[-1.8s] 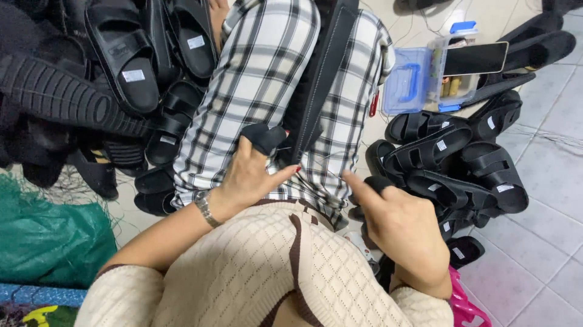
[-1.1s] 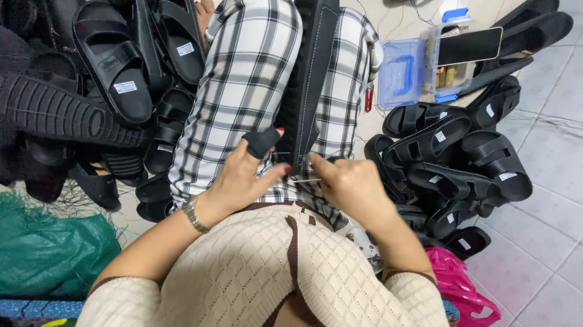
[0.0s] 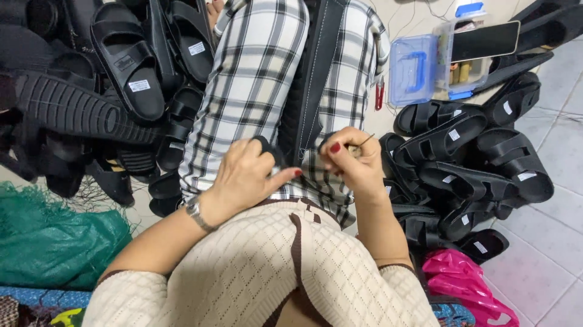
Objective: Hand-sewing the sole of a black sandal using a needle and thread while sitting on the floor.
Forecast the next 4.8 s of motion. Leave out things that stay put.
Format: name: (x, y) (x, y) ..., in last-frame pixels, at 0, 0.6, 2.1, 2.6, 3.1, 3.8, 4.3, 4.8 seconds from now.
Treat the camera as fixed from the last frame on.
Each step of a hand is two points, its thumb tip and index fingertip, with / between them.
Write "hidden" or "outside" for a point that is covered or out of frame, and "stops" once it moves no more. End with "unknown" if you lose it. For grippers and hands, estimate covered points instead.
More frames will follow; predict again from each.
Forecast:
black sandal with white stitching: (312, 82) (307, 87) (316, 59) (322, 62) (318, 60) (325, 42) (326, 45) (314, 58)
wooden-handled sewing awl: (355, 149) hidden hidden hidden hidden (368, 130) (374, 134) hidden
sewing thread: (305, 153) (263, 152) hidden hidden (285, 124) hidden hidden hidden
left hand: (298, 174)/(268, 168) (226, 128)/(192, 78) (264, 136)/(276, 133) (284, 129)/(283, 115) (274, 134)/(277, 128) (277, 125)/(278, 123) (277, 125)/(279, 120) (272, 114)/(272, 110)
right hand: (330, 143)/(327, 150) (333, 168)/(313, 146) (331, 139)/(332, 124) (325, 131)/(327, 119) (329, 134)/(326, 119) (300, 142)/(303, 137) (313, 138)/(311, 135) (323, 123)/(331, 118)

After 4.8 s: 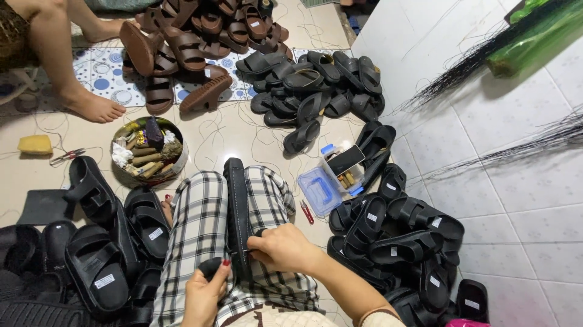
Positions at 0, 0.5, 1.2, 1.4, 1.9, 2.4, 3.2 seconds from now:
black sandal with white stitching: (238, 218) (238, 217) (239, 215) (238, 214) (237, 207) (251, 240) (242, 235)
wooden-handled sewing awl: hidden hidden (273, 250) (275, 253) (283, 249) (275, 286) (408, 228)
sewing thread: hidden hidden (252, 252) (253, 252) (253, 246) (282, 243) (337, 237)
left hand: (225, 268)/(225, 266) (254, 279)/(234, 277) (250, 269)/(232, 252) (250, 270)/(231, 246) (249, 262)/(235, 255) (271, 305)/(249, 277) (116, 299)/(109, 299)
right hand: (254, 254)/(258, 248) (269, 266)/(256, 253) (260, 268)/(259, 247) (262, 263)/(260, 254) (267, 262)/(270, 261) (285, 275)/(269, 265) (393, 214)/(391, 215)

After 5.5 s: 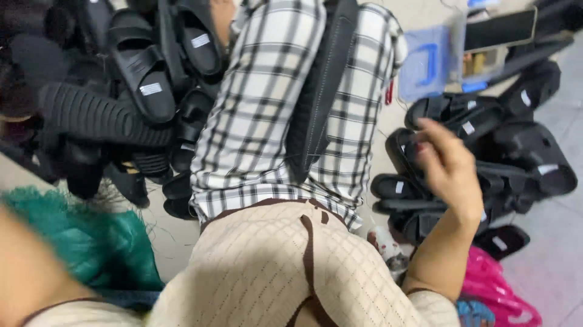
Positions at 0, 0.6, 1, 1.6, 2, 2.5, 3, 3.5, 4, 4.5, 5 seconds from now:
black sandal with white stitching: (321, 89) (333, 99) (335, 98) (335, 97) (330, 103) (333, 101) (326, 105) stops
wooden-handled sewing awl: hidden hidden hidden hidden (333, 164) (324, 162) (346, 211) (368, 200) (374, 189) (380, 179) (386, 168)
sewing thread: hidden (289, 155) (307, 158) (305, 165) (304, 169) (306, 167) (299, 170) (330, 173) (300, 155) (300, 155) (330, 173)
right hand: (423, 151)/(421, 125) (354, 173)/(334, 151) (356, 172)/(332, 148) (341, 167)/(327, 149) (339, 172)/(337, 161) (332, 173)/(330, 161) (356, 205)/(354, 177) (365, 204)/(368, 203) (381, 165)/(377, 158) (417, 160)/(426, 141) (362, 171)/(356, 177)

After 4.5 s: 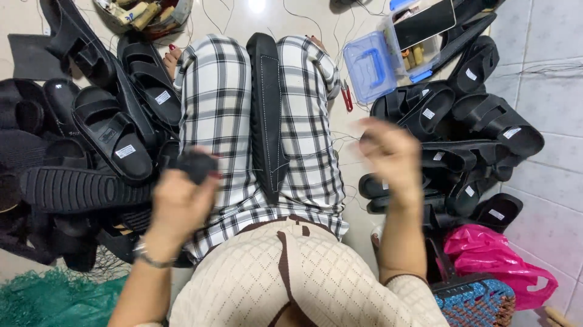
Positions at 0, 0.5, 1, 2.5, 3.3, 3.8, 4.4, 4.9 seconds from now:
black sandal with white stitching: (267, 116) (267, 116) (267, 116) (272, 116) (271, 114) (275, 117) (272, 111) (283, 108)
wooden-handled sewing awl: (328, 170) (330, 159) (316, 150) (300, 144) (305, 150) (321, 169) hidden hidden
sewing thread: (255, 170) (285, 178) (272, 177) (290, 134) (293, 142) (106, 197) (201, 179) (271, 166)
left hand: (217, 174)/(207, 173) (255, 190)/(247, 163) (258, 202)/(240, 223) (283, 189)/(273, 153) (283, 188)/(272, 151) (75, 199)/(67, 168) (141, 177)/(112, 152) (272, 196)/(265, 119)
right hand: (364, 143)/(364, 125) (309, 168)/(308, 175) (292, 144)/(293, 148) (278, 149)/(290, 101) (286, 160)/(290, 106) (309, 182)/(298, 152) (360, 153)/(353, 127) (312, 170)/(288, 152)

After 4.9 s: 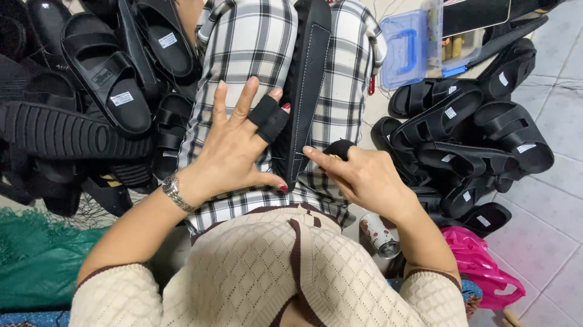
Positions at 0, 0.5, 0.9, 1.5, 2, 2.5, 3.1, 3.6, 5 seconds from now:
black sandal with white stitching: (304, 93) (303, 92) (303, 88) (300, 97) (300, 95) (300, 97) (299, 90) (301, 91) (296, 106)
wooden-handled sewing awl: hidden hidden hidden (309, 157) (300, 160) (298, 159) (296, 157) (296, 156) (320, 181)
sewing thread: (286, 159) (284, 157) hidden hidden hidden (279, 157) (280, 157) (281, 156) (299, 164)
left hand: (282, 190)/(288, 106) (284, 186)/(289, 107) (293, 180)/(289, 112) (267, 192)/(265, 180) (272, 173)/(274, 162) (269, 168)/(270, 156) (282, 180)/(283, 170) (279, 169)/(279, 162) (287, 186)/(275, 147)
right hand: (330, 169)/(308, 148) (334, 169)/(306, 146) (320, 163)/(300, 150) (320, 163)/(322, 159) (309, 166)/(307, 155) (309, 165)/(302, 153) (309, 164)/(301, 154) (307, 165)/(300, 153) (329, 173)/(321, 164)

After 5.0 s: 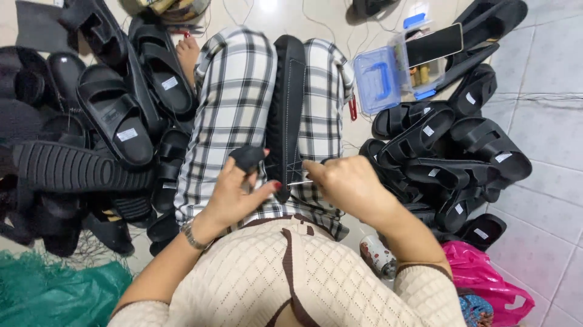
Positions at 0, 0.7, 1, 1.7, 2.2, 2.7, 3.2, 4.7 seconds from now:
black sandal with white stitching: (285, 116) (288, 112) (288, 112) (288, 112) (284, 107) (290, 119) (270, 140) (296, 131)
wooden-handled sewing awl: (310, 182) (328, 179) (337, 177) hidden hidden (296, 159) (310, 174) hidden
sewing thread: (290, 166) (293, 162) (285, 159) (264, 150) (250, 145) (261, 149) (294, 168) (284, 185)
left hand: (280, 185)/(268, 150) (252, 174)/(237, 183) (264, 201)/(270, 212) (255, 205)/(236, 223) (198, 186)/(201, 194) (207, 171)/(198, 148) (280, 209)/(259, 167) (280, 213)/(281, 139)
right hand: (317, 173)/(310, 167) (332, 167)/(330, 146) (311, 180)/(306, 188) (294, 131)/(300, 122) (276, 151)/(296, 121) (284, 156)/(302, 130) (306, 169)/(317, 132) (322, 194)/(304, 177)

